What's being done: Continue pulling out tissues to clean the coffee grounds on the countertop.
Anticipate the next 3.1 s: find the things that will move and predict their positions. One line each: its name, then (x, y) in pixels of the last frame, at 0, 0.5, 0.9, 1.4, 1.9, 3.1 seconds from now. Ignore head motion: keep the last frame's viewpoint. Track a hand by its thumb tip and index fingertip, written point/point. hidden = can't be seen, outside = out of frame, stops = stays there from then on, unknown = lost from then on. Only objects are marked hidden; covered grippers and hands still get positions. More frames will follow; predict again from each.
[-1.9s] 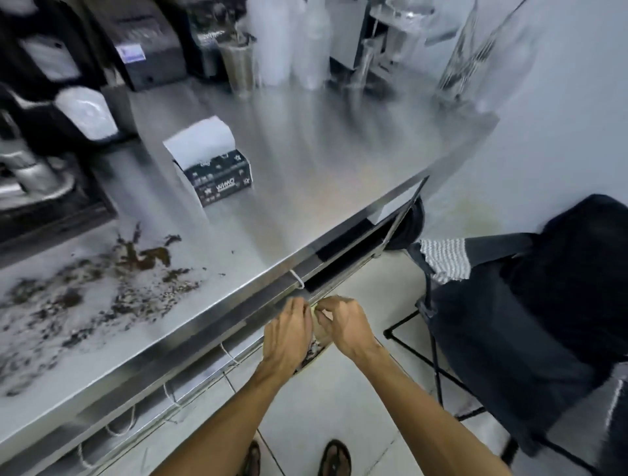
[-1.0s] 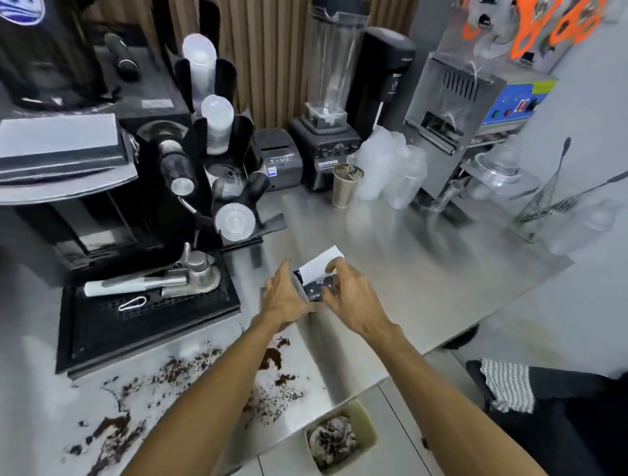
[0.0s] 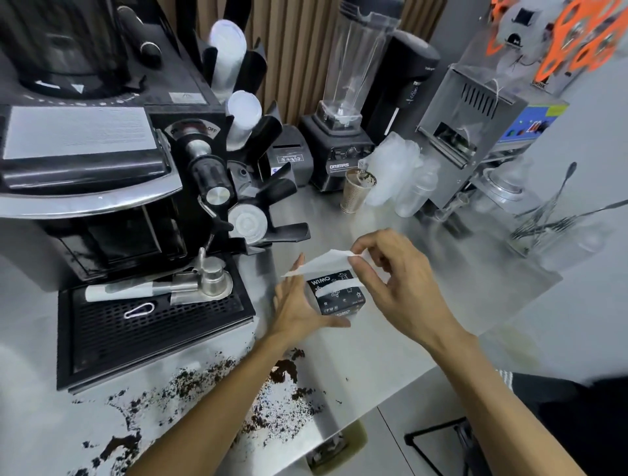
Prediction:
white tissue: (322, 264) (247, 320) (142, 420) (88, 433) (34, 447) (22, 473)
left hand: (353, 322)/(313, 266) (226, 337)/(221, 327) (84, 465)/(94, 448) (12, 450)/(30, 453) outside outside/(4, 460)
right hand: (354, 255)/(355, 255) (299, 312)/(302, 304) (199, 423)/(202, 410) (100, 455)/(123, 426) outside outside

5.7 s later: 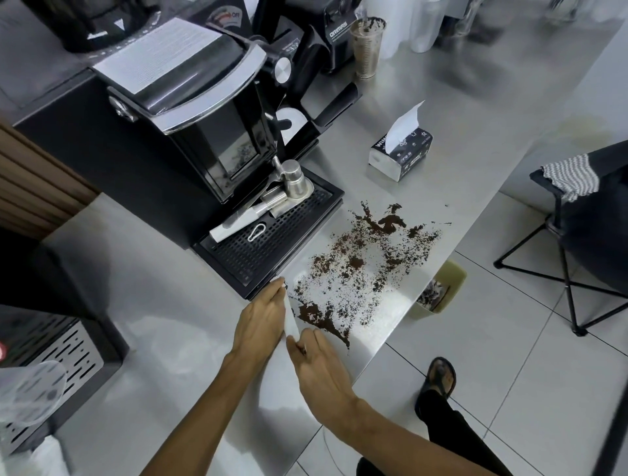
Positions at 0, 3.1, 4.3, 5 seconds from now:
white tissue: (290, 319) (316, 312) (352, 291) (344, 283)
brown coffee grounds: (361, 265) (370, 261) (375, 247) (373, 239)
left hand: (278, 329)/(282, 300) (303, 288)/(309, 282) (326, 288)/(330, 274) (329, 287)/(334, 272)
right hand: (298, 369)/(293, 339) (335, 356)/(314, 336) (388, 292)/(394, 280) (365, 278)/(375, 264)

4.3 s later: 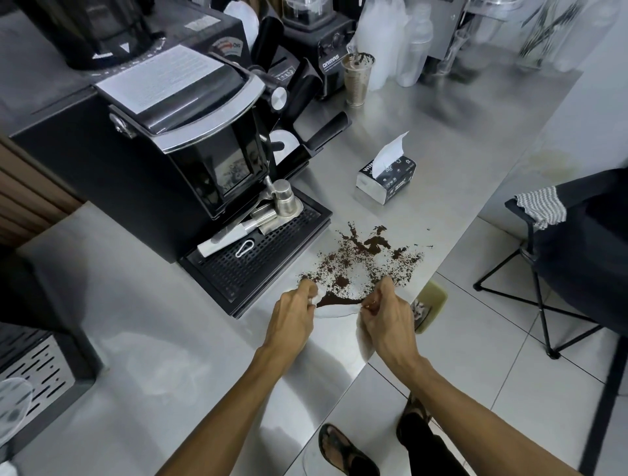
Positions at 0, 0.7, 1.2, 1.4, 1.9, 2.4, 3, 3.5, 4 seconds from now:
white tissue: (338, 309) (330, 301) (329, 300) (329, 298) (330, 291) (332, 289) (334, 284) (333, 282) (374, 252)
brown coffee grounds: (361, 267) (361, 259) (367, 258) (366, 256) (367, 256) (371, 255) (374, 256) (376, 254) (372, 260)
left hand: (312, 306)/(316, 292) (315, 305)/(320, 290) (315, 305)/(320, 292) (334, 309)/(322, 291) (328, 302)/(328, 286) (326, 297)/(325, 278) (331, 290)/(330, 265) (332, 281)/(324, 268) (369, 253)/(363, 240)
right hand: (372, 311)/(378, 300) (350, 297)/(360, 283) (356, 290)/(350, 278) (354, 290)/(345, 278) (350, 289)/(345, 277) (333, 296)/(340, 277) (334, 289)/(340, 275) (340, 287)/(340, 270) (378, 256)/(387, 238)

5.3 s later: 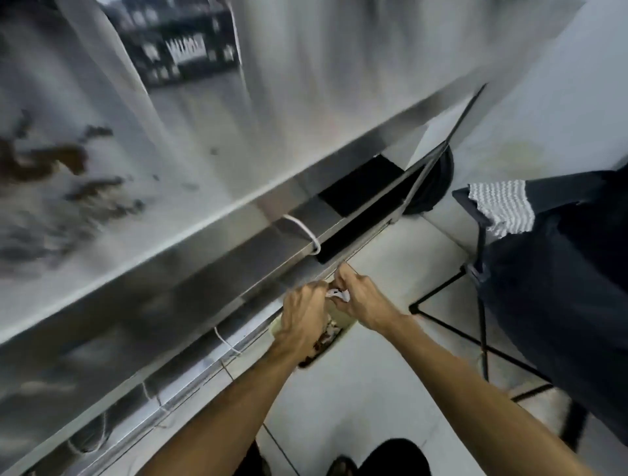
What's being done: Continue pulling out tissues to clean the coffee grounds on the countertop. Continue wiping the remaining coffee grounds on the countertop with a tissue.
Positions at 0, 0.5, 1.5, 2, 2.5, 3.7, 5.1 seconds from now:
black tissue pack: (182, 44) (182, 44) (182, 44) (172, 27) (195, 49) (159, 12) (159, 12)
white tissue: (337, 294) (323, 324) hidden hidden hidden hidden hidden
white tissue: outside outside outside outside outside (180, 77) (176, 142)
brown coffee grounds: (59, 191) (59, 191) (59, 191) (59, 191) (59, 191) (59, 191) (27, 230)
left hand: (325, 299)/(325, 289) (313, 324)/(314, 328) (411, 45)/(386, 87) outside outside outside (85, 63)/(96, 86)
right hand: (331, 298)/(343, 285) (329, 317)/(332, 317) (405, 77)/(406, 93) outside outside (195, 35)/(215, 9) (175, 163)/(171, 128)

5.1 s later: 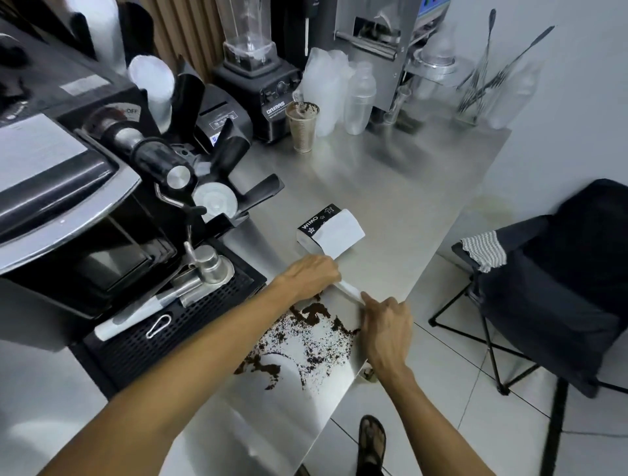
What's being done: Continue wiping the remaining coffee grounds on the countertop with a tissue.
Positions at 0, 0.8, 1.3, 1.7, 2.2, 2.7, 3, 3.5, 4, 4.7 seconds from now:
white tissue: (349, 291) (359, 300) (330, 300) (324, 287) (307, 276) (312, 287) (306, 297) (330, 293) (324, 330) (306, 317)
brown coffee grounds: (304, 342) (309, 346) (288, 340) (288, 339) (288, 339) (287, 340) (290, 340) (292, 344) (284, 352) (281, 350)
left hand: (324, 274)/(323, 278) (348, 278)/(342, 282) (321, 284)/(314, 287) (309, 274)/(308, 279) (287, 272)/(290, 276) (286, 276)/(288, 287) (284, 286)/(291, 294) (308, 289)/(314, 285) (307, 303)/(324, 306) (285, 297)/(297, 292)
right hand: (372, 311)/(364, 295) (373, 328)/(372, 320) (343, 326)/(341, 314) (345, 303)/(342, 291) (333, 279)/(329, 272) (333, 292)/(330, 282) (324, 301)/(322, 293) (360, 310)/(355, 300) (336, 370)/(334, 357) (326, 333)/(325, 323)

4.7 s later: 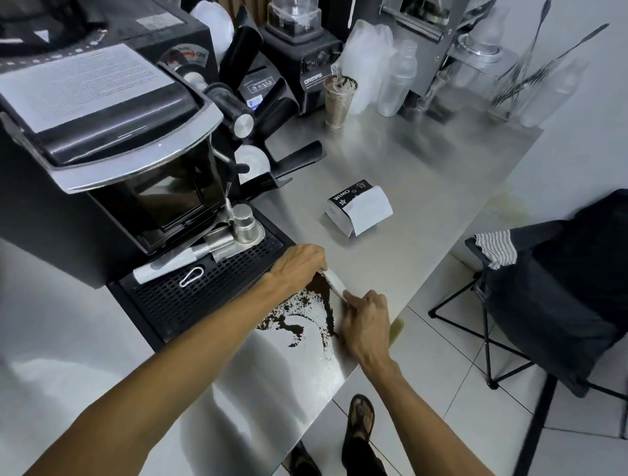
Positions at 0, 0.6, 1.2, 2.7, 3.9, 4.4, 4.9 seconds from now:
white tissue: (335, 284) (335, 253) (315, 259) (323, 310) stops
brown coffee grounds: (307, 312) (311, 310) (311, 305) (324, 325) (326, 336) stops
left hand: (312, 264)/(323, 261) (308, 252)/(311, 245) (290, 270)/(295, 255) (315, 322)/(312, 317) (319, 323)/(313, 299) (315, 318)/(304, 300) (314, 319)/(305, 304)
right hand: (350, 302)/(349, 293) (359, 259)/(352, 251) (337, 260)/(330, 253) (336, 309)/(327, 301) (327, 323)/(324, 300) (315, 320)/(314, 301) (318, 310)/(311, 299)

